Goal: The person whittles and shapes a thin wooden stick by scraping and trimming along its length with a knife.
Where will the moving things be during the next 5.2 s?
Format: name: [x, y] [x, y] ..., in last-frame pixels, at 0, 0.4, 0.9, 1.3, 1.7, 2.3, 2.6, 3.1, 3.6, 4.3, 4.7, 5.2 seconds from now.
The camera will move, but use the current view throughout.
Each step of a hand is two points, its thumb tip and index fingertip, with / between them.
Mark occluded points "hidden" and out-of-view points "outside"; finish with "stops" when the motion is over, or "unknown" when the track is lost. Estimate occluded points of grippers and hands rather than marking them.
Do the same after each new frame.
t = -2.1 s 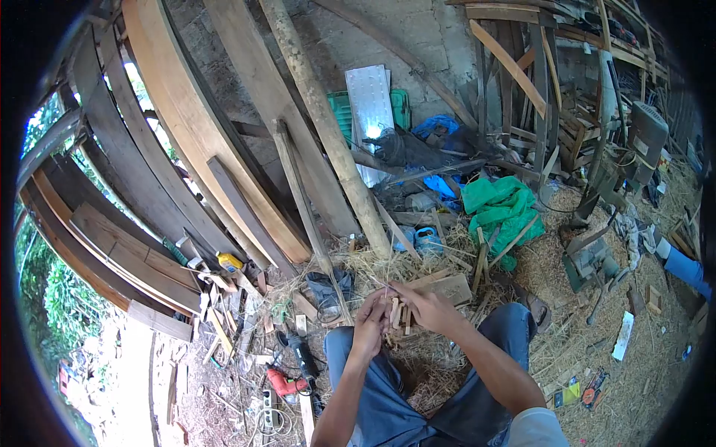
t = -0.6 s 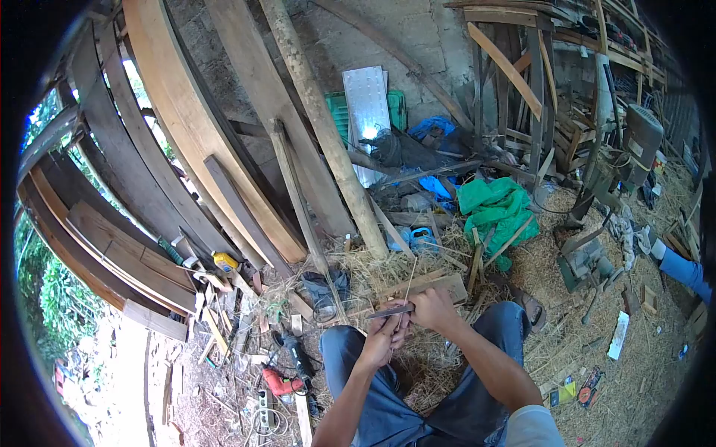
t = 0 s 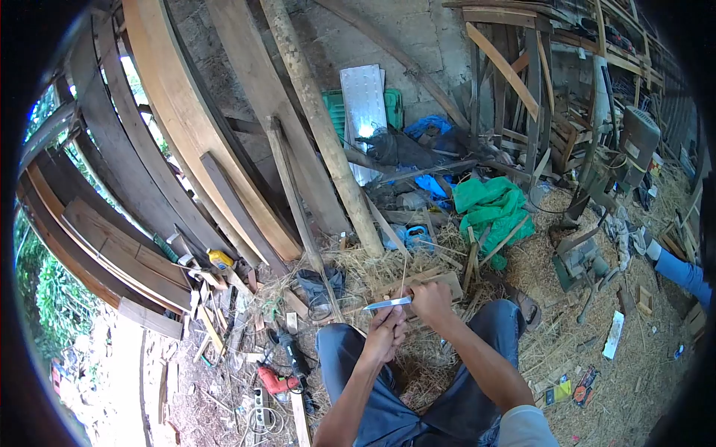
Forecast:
small knife with dark handle: [403, 301] [430, 277] [404, 302] [400, 308] [421, 276] [417, 285] [404, 304] [400, 308] [425, 277] [425, 273] [407, 301] [416, 291]
thin wooden stick: [402, 293] [398, 301] [401, 299] [401, 299] [399, 303] [394, 306] [402, 301] [398, 305] [402, 306] [404, 316] [402, 305] [402, 308]
left hand: [400, 308]/[402, 292] [393, 319]/[395, 301] [398, 314]/[404, 301] [398, 317]/[402, 301] [398, 322]/[400, 304] [390, 322]/[392, 305] [398, 317]/[401, 301] [394, 321]/[398, 304] [397, 324]/[402, 306] [397, 335]/[403, 317] [398, 327]/[402, 307] [399, 328]/[401, 308]
right hand: [411, 295]/[413, 293] [428, 278]/[432, 277] [406, 301]/[410, 297] [405, 303]/[407, 299] [423, 277]/[428, 278] [422, 284]/[428, 285] [407, 300]/[412, 300] [408, 302]/[411, 301] [429, 274]/[434, 274] [424, 277]/[428, 273] [411, 299]/[412, 296] [422, 286]/[423, 285]

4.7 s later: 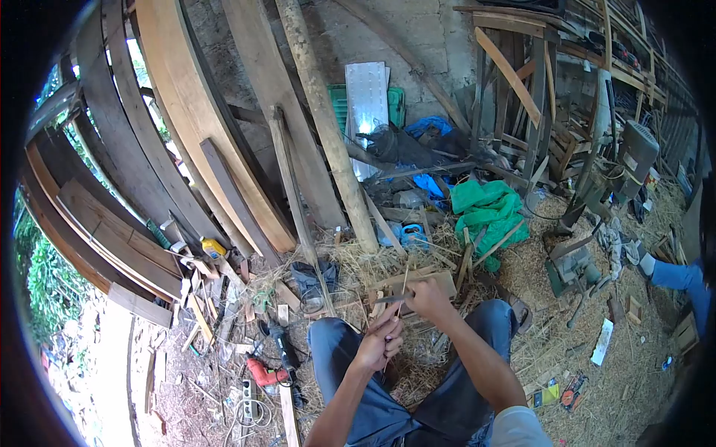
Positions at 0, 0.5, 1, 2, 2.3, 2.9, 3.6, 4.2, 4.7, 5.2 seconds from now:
small knife with dark handle: [404, 296] [414, 287] [440, 265] [430, 261] [428, 261] [400, 305] [412, 285] [422, 278] [408, 288] [431, 272]
thin wooden stick: [401, 299] [401, 302] [385, 312] [397, 306] [396, 307] [400, 295] [398, 296] [398, 302] [398, 304] [405, 308]
left hand: [396, 321]/[400, 302] [397, 322]/[400, 302] [381, 332]/[384, 315] [394, 320]/[399, 306] [392, 320]/[396, 307] [396, 313]/[401, 307] [395, 318]/[396, 306] [395, 321]/[398, 308] [394, 320]/[396, 309] [397, 324]/[401, 313]
right hand: [409, 295]/[409, 292] [420, 282]/[421, 281] [436, 266]/[440, 267] [409, 278]/[408, 279] [406, 279]/[407, 280] [401, 303]/[404, 297] [414, 284]/[416, 282] [423, 277]/[428, 279] [411, 289]/[414, 291] [433, 275]/[440, 277]

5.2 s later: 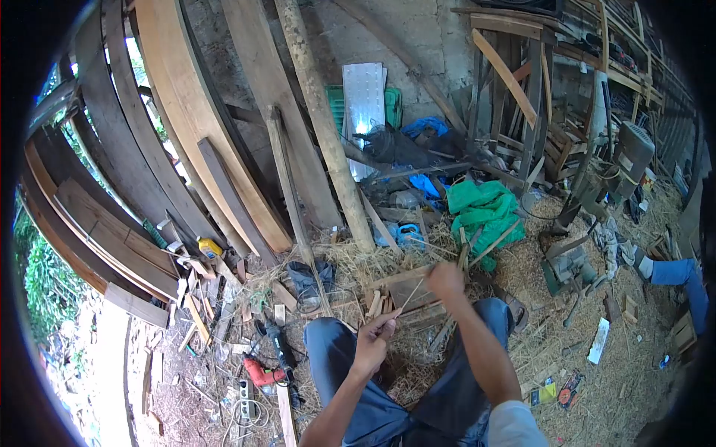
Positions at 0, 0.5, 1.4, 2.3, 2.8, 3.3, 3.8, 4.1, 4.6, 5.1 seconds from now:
small knife with dark handle: [427, 270] [426, 263] [416, 268] [396, 310] [390, 320] [387, 321] [391, 316] [388, 318] [388, 322] [395, 315]
thin wooden stick: [403, 306] [392, 301] [395, 287] [388, 311] [385, 320] [389, 314] [378, 316] [388, 313] [396, 313] [393, 321]
left hand: [394, 322]/[399, 311] [385, 317]/[391, 306] [384, 318]/[390, 319] [382, 319]/[386, 321] [373, 341]/[376, 341] [376, 340]/[377, 336] [366, 339]/[366, 337] [374, 339]/[373, 336] [381, 337]/[382, 338] [379, 344]/[378, 343]
right hand: [430, 273]/[437, 276] [405, 276]/[402, 283] [397, 287]/[399, 291] [395, 310]/[388, 305] [391, 319]/[390, 322] [388, 319]/[390, 322] [392, 319]/[390, 314] [389, 317]/[384, 323] [390, 320]/[393, 327] [393, 319]/[399, 327]

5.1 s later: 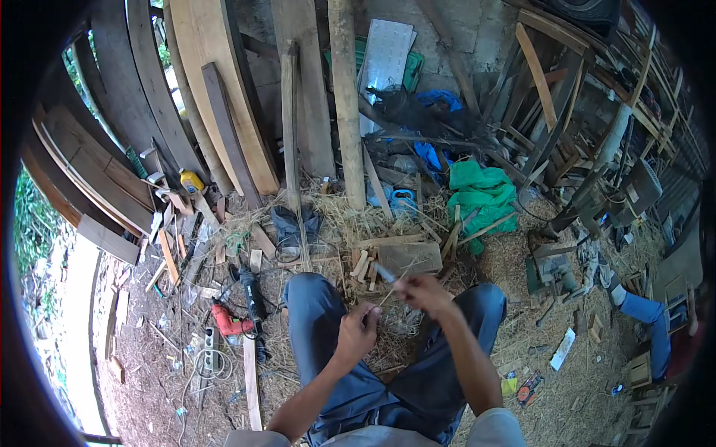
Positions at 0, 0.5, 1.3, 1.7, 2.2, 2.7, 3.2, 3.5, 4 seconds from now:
small knife with dark handle: [396, 282] [420, 261] [448, 251] [418, 281] [393, 281] [394, 282] [412, 268] [397, 284] [434, 257]
thin wooden stick: [394, 287] [383, 273] [383, 275] [388, 271] [397, 274] [399, 279] [400, 286] [404, 273] [401, 280]
left hand: [377, 311]/[376, 309] [366, 300]/[365, 301] [362, 302]/[362, 304] [369, 301]/[374, 305] [376, 305]/[379, 306] [380, 304]/[380, 302] [381, 308]/[382, 312] [387, 294]/[389, 299] [382, 309]/[387, 317]
right hand: [394, 286]/[396, 295] [423, 262]/[415, 263] [448, 246]/[440, 252] [416, 265]/[406, 263] [394, 278]/[394, 285] [397, 281]/[396, 288] [413, 266]/[416, 278] [398, 283]/[400, 289] [433, 258]/[429, 263]

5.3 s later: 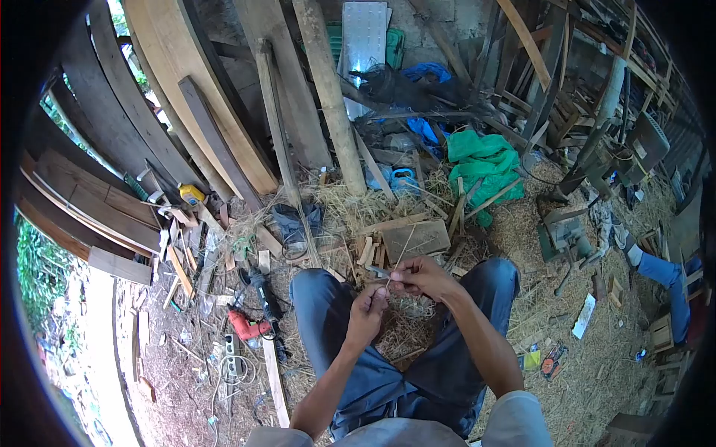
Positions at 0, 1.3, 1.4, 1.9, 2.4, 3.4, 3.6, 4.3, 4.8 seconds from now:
small knife with dark handle: [390, 275] [398, 267] [402, 264] [449, 225] [414, 244] [435, 236] [451, 229] [389, 267] [408, 256]
thin wooden stick: [398, 261] [400, 259] [403, 261] [388, 273] [377, 274] [371, 245] [415, 247] [396, 245] [403, 263]
left hand: [383, 290]/[388, 296] [381, 289]/[382, 287] [384, 289]/[384, 289] [367, 300]/[368, 300] [372, 265]/[373, 263] [321, 248]/[323, 249] [360, 285]/[363, 281] [380, 284]/[384, 281] [380, 300]/[385, 296]
right hand: [394, 276]/[394, 281] [403, 266]/[399, 268] [405, 263]/[401, 267] [450, 226]/[446, 231] [411, 245]/[407, 250] [424, 242]/[423, 241] [440, 227]/[439, 225] [391, 266]/[383, 263] [409, 253]/[406, 260]

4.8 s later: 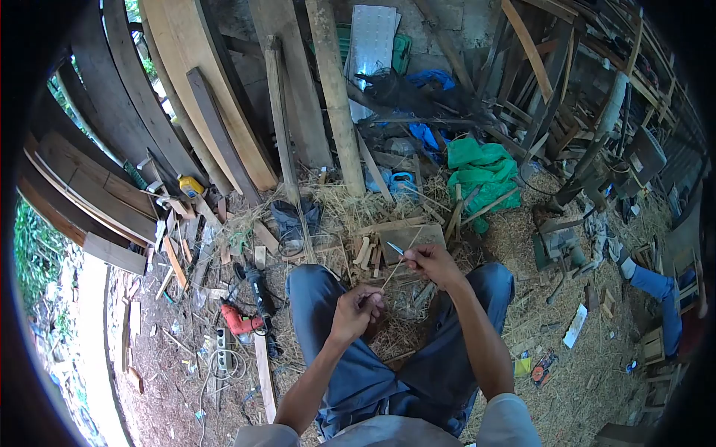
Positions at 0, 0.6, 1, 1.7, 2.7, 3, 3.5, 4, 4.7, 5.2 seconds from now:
small knife with dark handle: [406, 255] [390, 269] [383, 273] [385, 267] [413, 243] [441, 228] [410, 253] [413, 247] [387, 276] [423, 245]
thin wooden stick: [401, 261] [374, 261] [394, 254] [393, 257] [396, 270] [394, 272] [360, 271] [370, 250] [398, 265] [385, 270]
left hand: [377, 296]/[382, 294] [366, 295]/[369, 295] [380, 289]/[384, 291] [377, 289]/[382, 291] [373, 303]/[378, 305] [368, 307]/[370, 309] [353, 289]/[359, 291] [359, 281]/[367, 281] [378, 299]/[382, 301] [371, 306]/[377, 309]
right hand: [407, 252]/[403, 259] [391, 263]/[383, 261] [384, 273]/[384, 279] [386, 268]/[388, 276] [414, 242]/[411, 251] [436, 230]/[434, 239] [410, 259]/[413, 256] [415, 248]/[405, 244] [390, 276]/[383, 285] [424, 245]/[410, 251]

